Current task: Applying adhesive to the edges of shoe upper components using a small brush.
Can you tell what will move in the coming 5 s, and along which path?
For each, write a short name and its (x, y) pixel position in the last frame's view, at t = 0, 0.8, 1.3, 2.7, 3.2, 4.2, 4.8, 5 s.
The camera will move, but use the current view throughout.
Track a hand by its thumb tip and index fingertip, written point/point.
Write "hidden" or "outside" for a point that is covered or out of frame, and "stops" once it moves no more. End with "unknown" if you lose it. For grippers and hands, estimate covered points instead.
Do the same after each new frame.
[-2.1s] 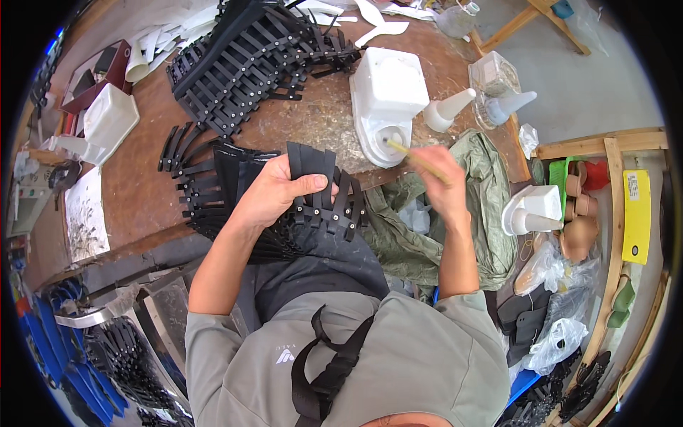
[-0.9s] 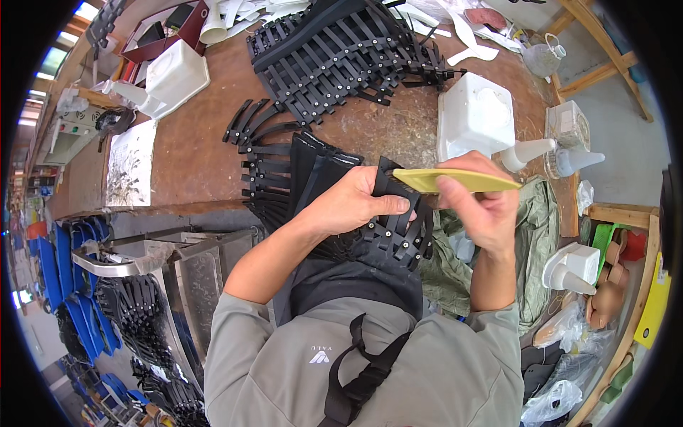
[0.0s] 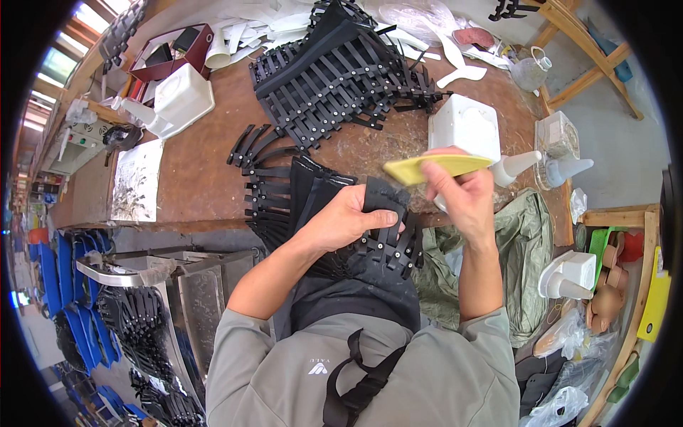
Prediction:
yellow glue brush: (435, 168) (501, 179) (480, 183) (482, 188) (482, 188) (482, 188) (476, 221) (501, 206)
black studded strappy shoe upper: (320, 197) (319, 201) (318, 206) (316, 211) (321, 210) (328, 214) (331, 203) (331, 203)
left hand: (398, 217)/(401, 213) (391, 213)/(394, 212) (382, 202)/(387, 200) (410, 215)/(409, 210) (417, 208)/(423, 202) (418, 240)/(422, 236) (422, 231)/(425, 229) (419, 231)/(422, 227)
right hand: (423, 173)/(418, 166) (494, 173)/(491, 168) (495, 183)/(514, 174) (409, 226)/(409, 209) (402, 233)/(394, 230) (504, 174)/(514, 168) (471, 222)/(469, 210) (488, 205)/(488, 197)

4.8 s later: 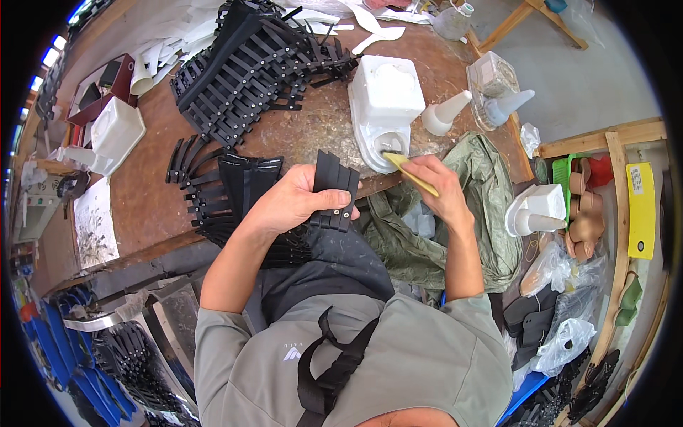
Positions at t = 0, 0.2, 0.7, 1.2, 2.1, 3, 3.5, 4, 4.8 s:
yellow glue brush: (411, 174) (436, 153) (419, 179) (390, 168) (406, 179) (398, 129) (406, 133) (425, 142) (411, 138)
black studded strappy shoe upper: (254, 192) (253, 190) (256, 192) (258, 193) (254, 190) (252, 192) (250, 188) (255, 188) (268, 179)
left hand: (351, 196)/(356, 193) (347, 197)/(352, 193) (347, 203)/(351, 196) (351, 213)/(356, 204) (348, 205)/(348, 206) (349, 211)/(350, 206) (348, 210)/(348, 207) (343, 202)/(343, 203) (355, 212)/(322, 159)
right hand: (411, 177)/(405, 166) (425, 156)/(424, 148) (421, 179)/(421, 168) (381, 170)/(376, 157) (396, 176)/(391, 167) (388, 126)/(380, 122) (390, 136)/(385, 127) (417, 139)/(414, 133) (285, 222)/(282, 195)

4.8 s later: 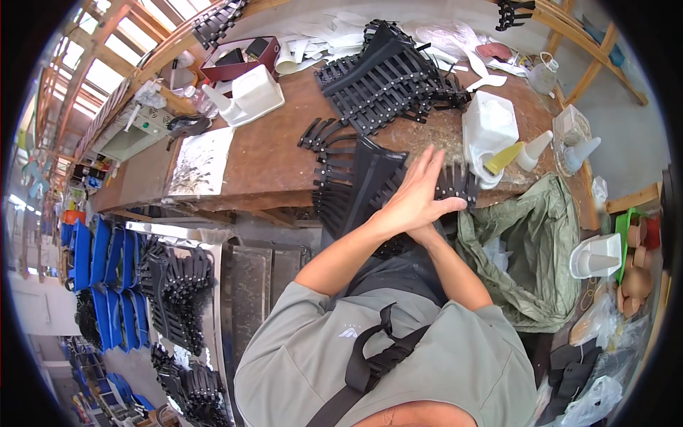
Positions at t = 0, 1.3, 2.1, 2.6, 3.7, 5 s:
black studded strappy shoe upper: (371, 184) outside outside stops
black studded strappy shoe upper: (379, 77) (379, 77) (379, 77) (369, 80) (376, 95) (353, 153)
left hand: (456, 200)/(438, 154) outside (288, 126)/(293, 129) (333, 107)/(334, 114) (341, 119)/(339, 119) (304, 197)/(305, 191)
right hand: (390, 207)/(392, 186) outside (395, 127)/(396, 129) (389, 65)/(403, 53) (409, 89)/(421, 85) (390, 64)/(394, 84)

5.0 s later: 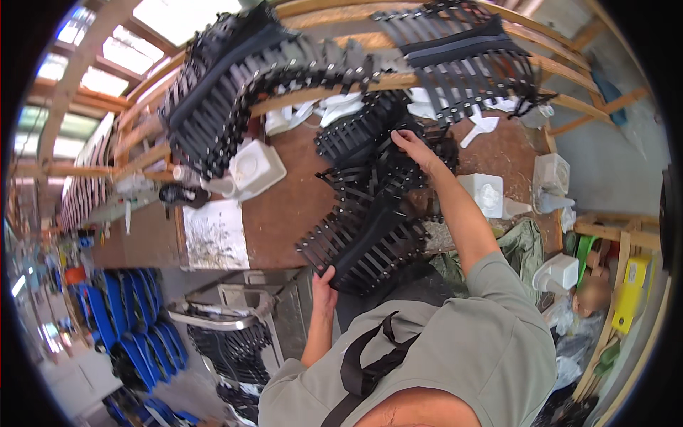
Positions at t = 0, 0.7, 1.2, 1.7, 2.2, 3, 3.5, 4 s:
black studded strappy shoe upper: (368, 230) (314, 252) (308, 304) (369, 228) (381, 241) (392, 235) stops
left hand: (332, 267)/(329, 257) (280, 293)/(286, 278) (294, 349)/(301, 336) (393, 284)/(396, 280) (310, 259)/(307, 249) (316, 243)/(319, 227) (329, 231)/(323, 222) (318, 238)/(318, 237)
right hand: (395, 130)/(394, 136) (379, 171)/(390, 145) (363, 283)/(339, 289) (380, 217)/(385, 185) (364, 241)/(365, 215) (344, 267)/(335, 259) (349, 272)/(336, 261) (353, 262)/(341, 255)

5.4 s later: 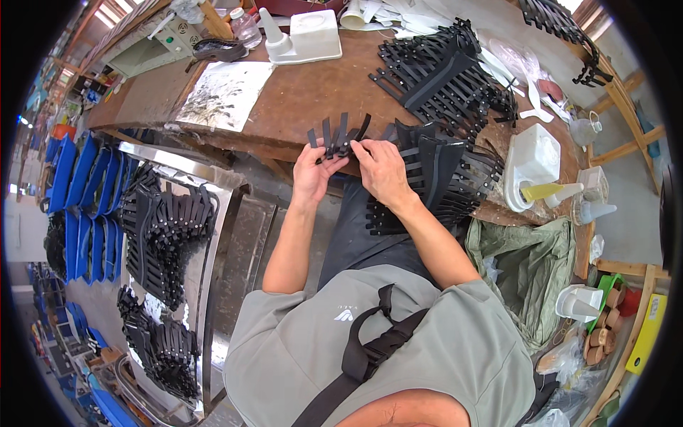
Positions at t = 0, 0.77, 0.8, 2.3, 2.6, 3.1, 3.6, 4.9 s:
black studded strappy shoe upper: (435, 174) (434, 171) (434, 172) (414, 178) (410, 184) (421, 185) (427, 181) (432, 178)
left hand: (323, 147)/(326, 143) (333, 153)/(341, 148) (333, 151)/(342, 147) (324, 140)/(327, 135) (316, 151)/(318, 143) (348, 158)/(351, 147) (369, 162)/(379, 154) (372, 167)/(378, 163)
right hand: (366, 159)/(357, 142) (367, 170)/(362, 153) (370, 169)/(366, 153) (416, 131)/(419, 123) (420, 148)/(422, 139) (420, 126)/(423, 117) (388, 153)/(389, 161) (390, 157)/(390, 159)

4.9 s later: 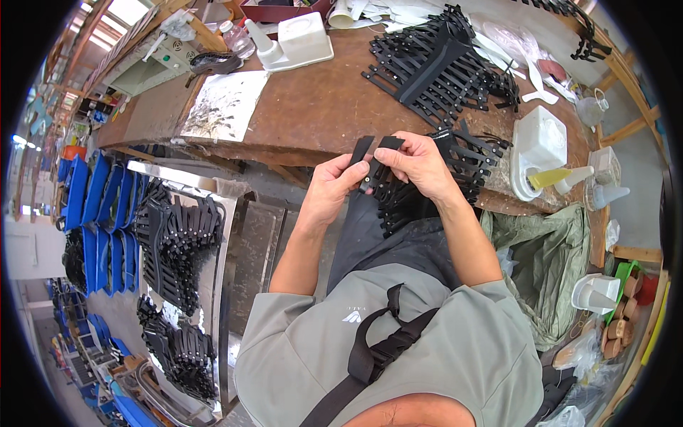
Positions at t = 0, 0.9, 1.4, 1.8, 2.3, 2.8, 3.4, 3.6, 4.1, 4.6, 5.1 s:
yellow glue brush: (549, 178) (549, 178) (549, 178) (549, 178) (549, 178) (544, 180) (559, 203) (551, 215) (555, 202) (537, 207) (504, 174)
black studded strappy shoe upper: (427, 173) (449, 177) (451, 176) (465, 170) (461, 178) (463, 174) (465, 176) (463, 175) (461, 179) (456, 180) (455, 181)
left hand: (364, 167)/(371, 162) (416, 178)/(411, 184) (436, 184)/(426, 188) (442, 190)/(439, 193) (437, 188)/(441, 188) (445, 190)/(446, 188) (444, 184)/(446, 181) (441, 186)/(441, 180) (450, 186)/(453, 182) (441, 187)/(444, 183) (449, 196)/(442, 197)
right hand: (381, 155)/(382, 158) (403, 160)/(402, 158) (478, 155)/(473, 141) (444, 169)/(441, 162) (496, 162)/(496, 149) (540, 177)/(547, 176) (552, 201)/(556, 192) (552, 210)/(551, 206) (558, 199)/(554, 194) (535, 208)/(539, 200) (494, 171)/(492, 160)

